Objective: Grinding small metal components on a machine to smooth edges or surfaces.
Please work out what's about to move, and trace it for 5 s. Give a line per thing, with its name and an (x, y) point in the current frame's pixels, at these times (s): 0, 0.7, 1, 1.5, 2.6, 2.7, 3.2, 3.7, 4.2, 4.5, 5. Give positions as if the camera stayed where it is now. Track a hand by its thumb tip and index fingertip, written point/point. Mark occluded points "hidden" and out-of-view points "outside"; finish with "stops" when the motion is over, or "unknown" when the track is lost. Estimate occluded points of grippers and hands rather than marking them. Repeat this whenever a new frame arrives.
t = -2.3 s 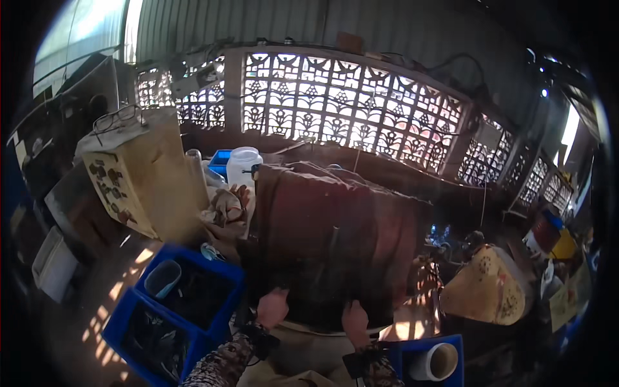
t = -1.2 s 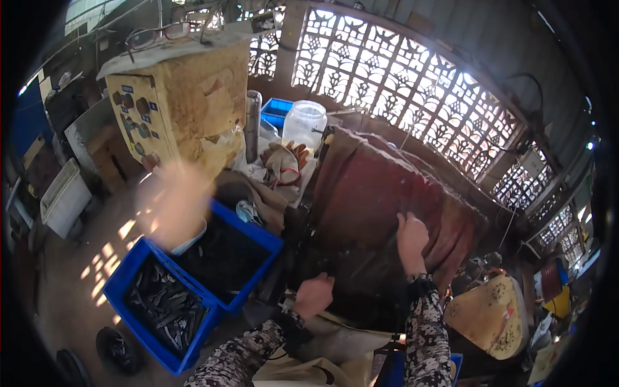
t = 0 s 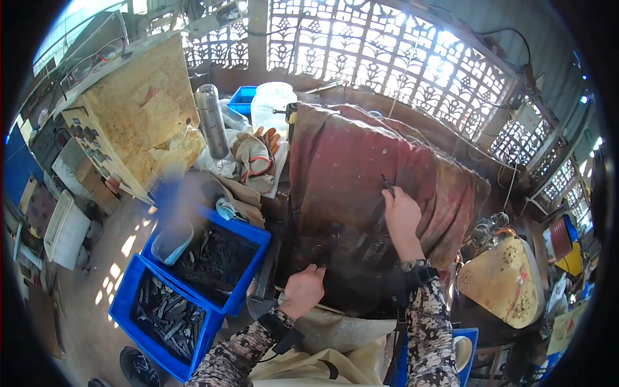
metal clamp lever: (384, 242) (376, 237) (371, 234) (370, 234) (369, 235) (370, 234) (369, 294) (354, 333) stops
bundle of dark metal strips: (388, 188) (383, 191) (381, 186) (378, 184) (377, 183) (379, 180) (366, 294) (340, 348) (368, 327) (383, 315) (370, 283)
dark metal strip: (322, 263) hidden hidden hidden hidden hidden (310, 242) hidden hidden hidden hidden
left hand: (318, 280)/(324, 270) (317, 280)/(319, 274) (315, 277)/(317, 274) (314, 277)/(315, 274) (311, 277)/(314, 274) (311, 275)/(314, 271) (308, 261)/(314, 248) (319, 271)/(319, 266) (320, 264)/(319, 263) (320, 269)/(317, 269) (347, 306)/(347, 301)
right hand: (386, 191)/(393, 194) (382, 192)/(389, 196) (380, 191)/(386, 195) (378, 191)/(384, 196) (376, 190)/(383, 195) (377, 187)/(383, 192) (362, 301)/(367, 294) (342, 352)/(343, 343) (357, 333)/(355, 330) (385, 304)/(378, 299) (375, 277)/(372, 270)

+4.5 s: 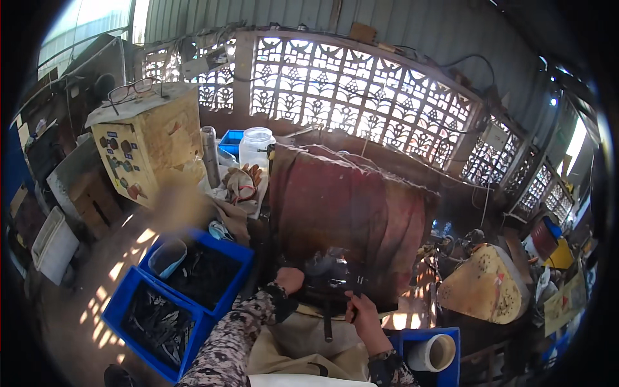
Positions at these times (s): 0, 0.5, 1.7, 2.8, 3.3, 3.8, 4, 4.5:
metal clamp lever: (328, 322) (328, 322) (328, 322) (328, 322) (328, 322) (328, 322) (328, 322) (339, 302)
bundle of dark metal strips: (354, 308) (340, 283) (357, 286) (356, 285) (357, 288) (357, 283) (363, 285) (368, 282)
left hand: (298, 280)/(297, 282) (322, 303)/(322, 300) (305, 276)/(313, 273) (306, 279)/(317, 276) (306, 281)/(315, 280) (305, 279)/(312, 278) (316, 313)/(334, 306) (333, 308)/(345, 299)
right hand: (353, 297)/(348, 295) (344, 277)/(341, 273) (351, 291)/(351, 292) (350, 293)/(349, 292) (351, 295)/(350, 295) (350, 292)/(350, 292) (355, 291)/(356, 294) (360, 288)/(360, 289)

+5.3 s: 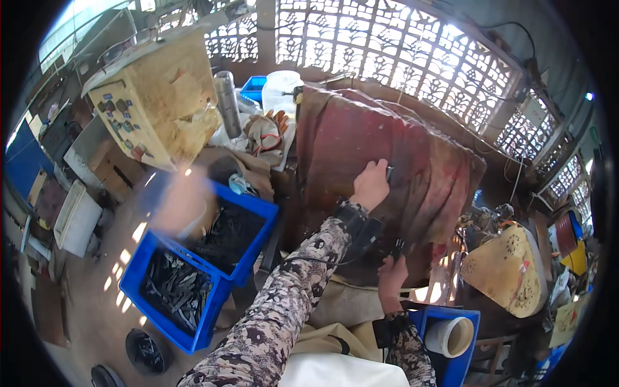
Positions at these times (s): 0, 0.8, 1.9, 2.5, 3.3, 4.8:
bundle of dark metal strips: (398, 252) (402, 249) (396, 255) (399, 253) (394, 248) (384, 250)
left hand: (384, 180)/(383, 168) (204, 239)/(206, 237) (243, 227)/(241, 223) (247, 238)/(251, 242) (240, 251)/(239, 233) (226, 246)/(226, 243)

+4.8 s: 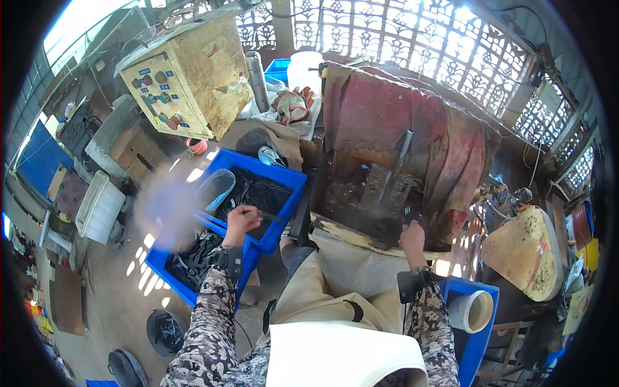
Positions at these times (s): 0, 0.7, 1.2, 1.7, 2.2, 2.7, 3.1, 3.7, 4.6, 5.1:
dark metal strip: (265, 216) hidden hidden (282, 199) (361, 191) (357, 197) (359, 198) (359, 199) (364, 199) (365, 198)
left hand: (255, 212)/(256, 210) (256, 218)/(260, 214) (259, 231)/(255, 230) (272, 212)/(275, 201) (357, 201)/(365, 202) (354, 213)/(359, 213) stops

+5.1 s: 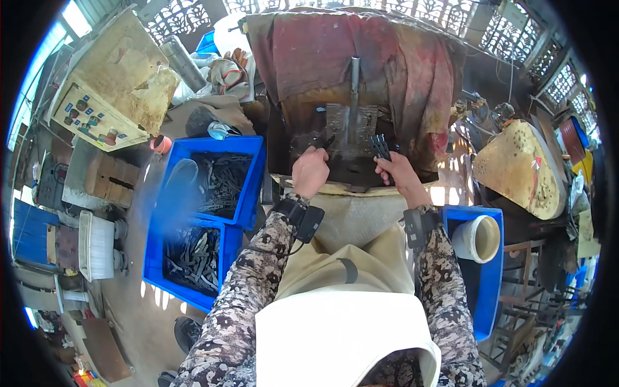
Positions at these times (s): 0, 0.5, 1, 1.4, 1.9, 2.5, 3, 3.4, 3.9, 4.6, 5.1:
metal clamp lever: (354, 87) (354, 87) (354, 87) (354, 87) (354, 88) (355, 89) (354, 89) (354, 89) (355, 89) (368, 110) (361, 193)
bundle of dark metal strips: (382, 149) (398, 86) (353, 58) (352, 56) (352, 53) (352, 50) (352, 52) (352, 51) (353, 51) (357, 66) (351, 214)
dark metal strip: (328, 143) (327, 151) (329, 147) (330, 146) (331, 146) (332, 147) (332, 149) (332, 149) (333, 151) (319, 139) (313, 121)
left hand: (321, 160)/(326, 160) (326, 169)/(329, 166) (325, 164)/(329, 163) (324, 166)/(328, 163) (326, 166)/(329, 164) (327, 166)/(329, 163) (327, 168)/(326, 168) (327, 168)/(329, 167) (329, 167)/(330, 168) (323, 156)/(325, 147) (309, 148)/(316, 130)
right hand: (377, 159)/(378, 163) (390, 95)/(394, 93) (353, 64)/(363, 56) (350, 61)/(360, 62) (350, 62)/(360, 63) (352, 59)/(359, 61) (351, 61)/(358, 64) (351, 60)/(358, 62) (352, 61)/(359, 63) (355, 75)/(364, 75) (359, 223)/(358, 212)

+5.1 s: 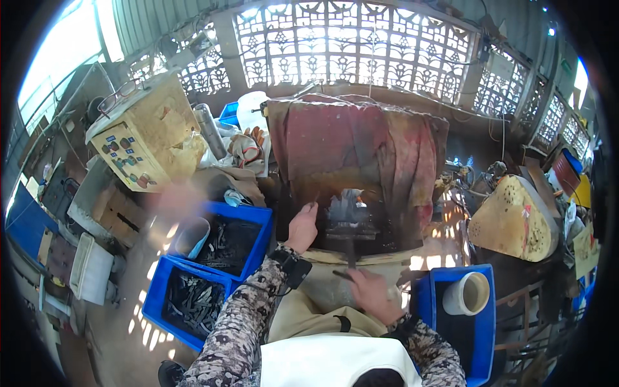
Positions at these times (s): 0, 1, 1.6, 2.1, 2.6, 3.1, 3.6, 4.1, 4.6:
bundle of dark metal strips: (343, 276) (377, 243) (377, 242) (380, 247) (379, 241) (367, 231) (349, 239) (367, 236) (355, 283)
dark metal strip: hidden hidden hidden hidden (342, 225) (356, 235) hidden hidden hidden
dark metal strip: (315, 198) hidden hidden hidden hidden hidden hidden (346, 227) (337, 222)
left hand: (311, 221)/(318, 206) (319, 225)/(318, 226) (324, 228)/(323, 227) (320, 230)/(322, 230) (324, 225)/(323, 226) (353, 251)/(353, 250) (337, 229)/(337, 235) (340, 227)/(348, 212) (322, 222)/(332, 219)
right hand: (350, 283)/(349, 274) (374, 245)/(371, 237) (374, 247)/(372, 239) (377, 250)/(375, 243) (376, 243)/(374, 236) (366, 229)/(362, 228) (344, 241)/(336, 238) (356, 238)/(354, 251) (346, 288)/(346, 275)

